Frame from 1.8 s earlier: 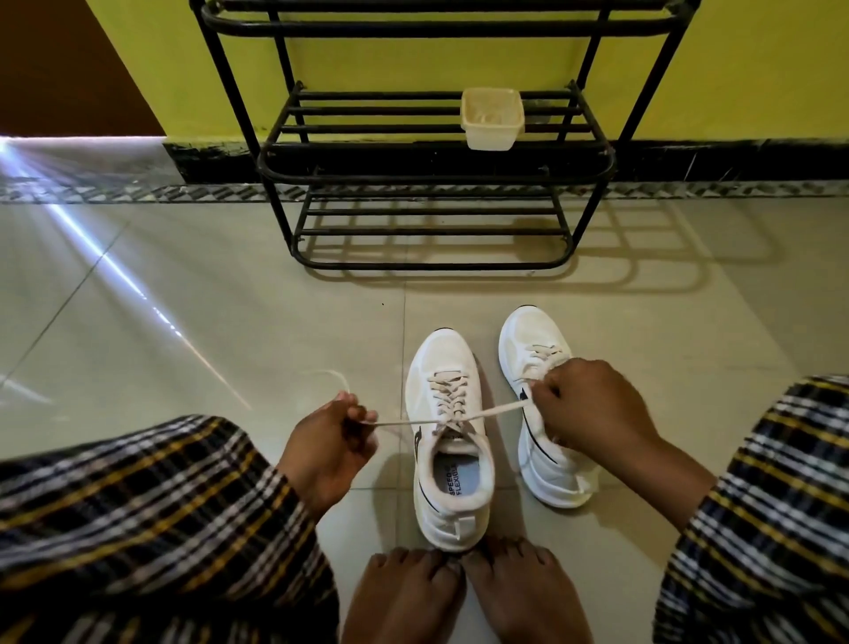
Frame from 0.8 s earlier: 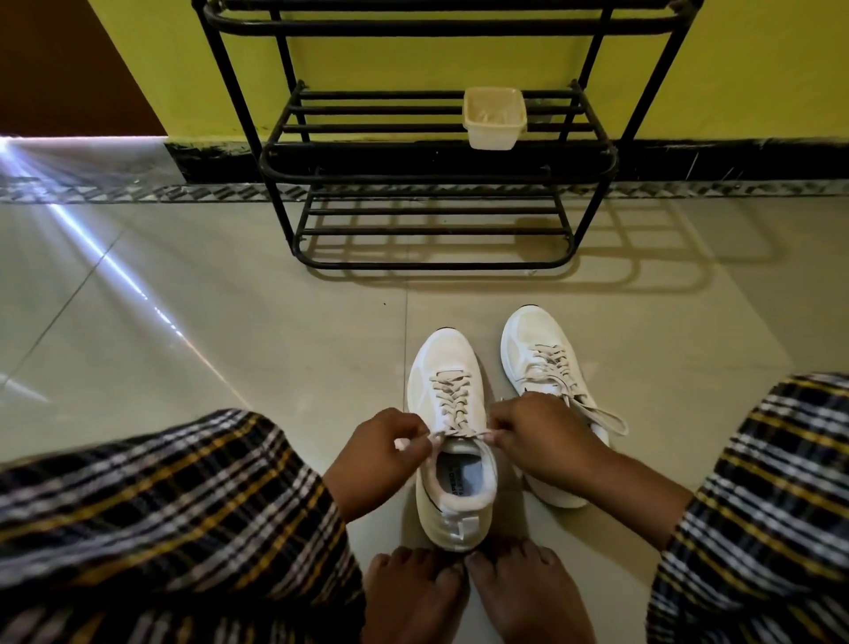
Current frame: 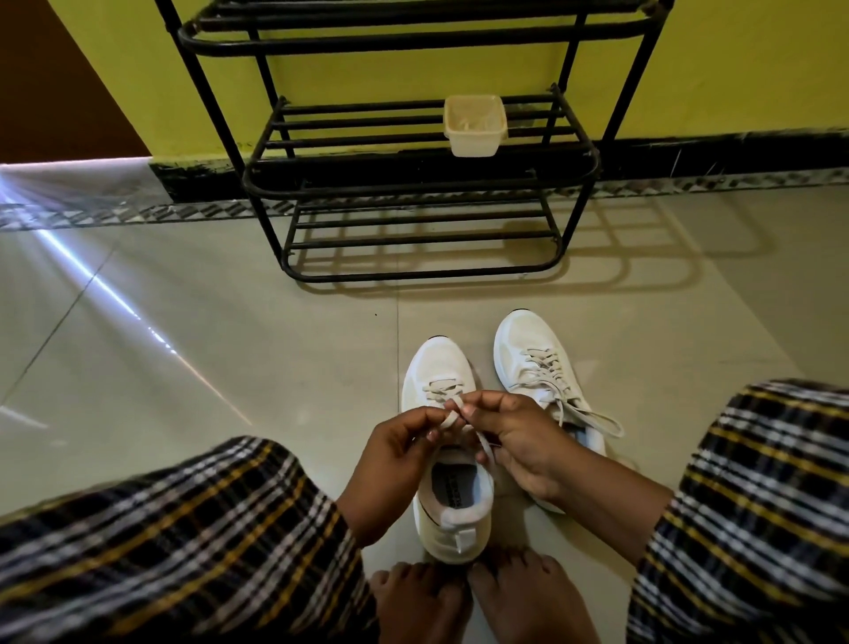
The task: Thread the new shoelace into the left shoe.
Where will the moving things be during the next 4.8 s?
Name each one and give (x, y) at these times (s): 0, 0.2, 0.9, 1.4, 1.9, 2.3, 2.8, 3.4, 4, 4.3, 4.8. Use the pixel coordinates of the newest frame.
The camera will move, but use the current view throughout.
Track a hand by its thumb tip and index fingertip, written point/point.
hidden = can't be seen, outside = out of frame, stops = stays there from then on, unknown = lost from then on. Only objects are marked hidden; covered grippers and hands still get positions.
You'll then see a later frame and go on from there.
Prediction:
left hand: (441, 425)/(467, 424) (440, 431)/(451, 427) (446, 429)/(443, 434) (446, 422)/(437, 424) (418, 428)/(424, 421) (412, 429)/(417, 425) (422, 428)/(434, 420) (447, 431)/(443, 433) (429, 421)/(432, 416) (442, 430)/(429, 414) (444, 423)/(447, 422)
right hand: (458, 407)/(444, 404) (451, 420)/(436, 408) (444, 437)/(440, 429) (442, 432)/(433, 422) (465, 425)/(464, 418) (468, 417)/(464, 417) (458, 417)/(438, 412) (448, 437)/(429, 417) (445, 426)/(437, 425) (442, 432)/(440, 431) (445, 427)/(465, 431)

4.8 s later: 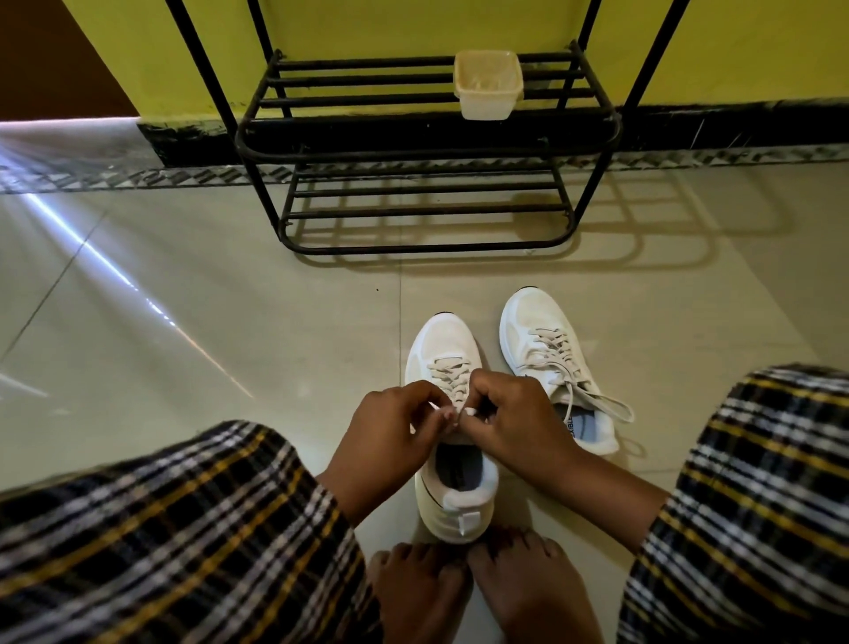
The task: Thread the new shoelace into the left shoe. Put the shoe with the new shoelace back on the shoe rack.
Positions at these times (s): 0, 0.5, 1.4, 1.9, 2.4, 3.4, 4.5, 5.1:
white left sneaker: (451, 429) (451, 429) (465, 410) (467, 399) (463, 331) outside outside outside
white right sneaker: (556, 384) (556, 384) (542, 395) (537, 399) (561, 332) outside outside outside
white shoelace: (452, 400) (453, 408) (463, 390) (465, 381) (466, 299) outside outside outside
left hand: (448, 405)/(452, 405) (399, 414)/(419, 421) (463, 424)/(448, 425) (455, 405)/(453, 396) (442, 328)/(450, 332) outside outside outside
right hand: (450, 410)/(471, 414) (493, 425)/(504, 425) unknown

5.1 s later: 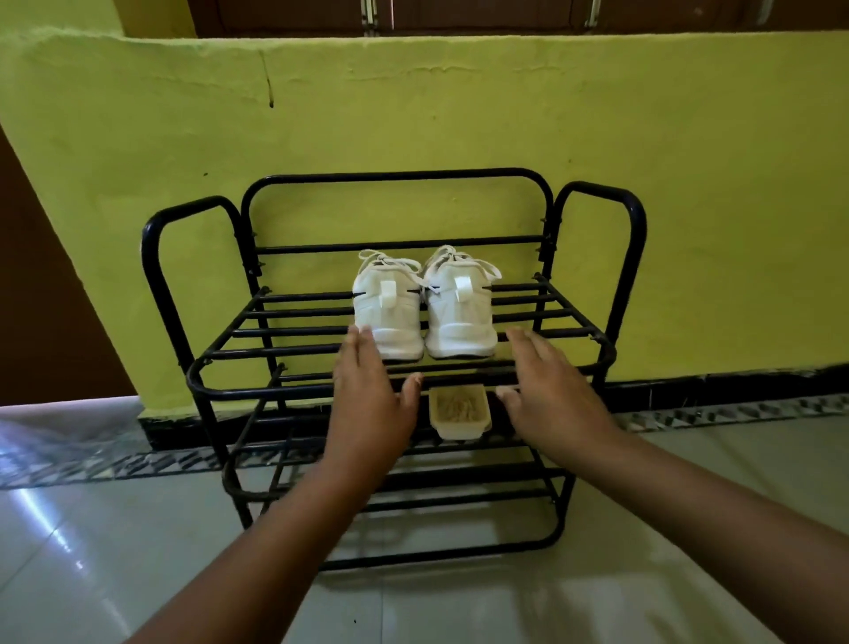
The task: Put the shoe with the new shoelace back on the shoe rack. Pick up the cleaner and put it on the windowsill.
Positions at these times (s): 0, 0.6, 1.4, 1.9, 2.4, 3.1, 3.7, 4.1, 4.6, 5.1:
left hand: (418, 373)/(367, 322) outside outside (720, 629)/(709, 612) outside outside outside outside (626, 28)/(602, 25) (621, 24)/(603, 22)
right hand: (493, 377)/(509, 315) outside outside outside/(828, 619) unknown

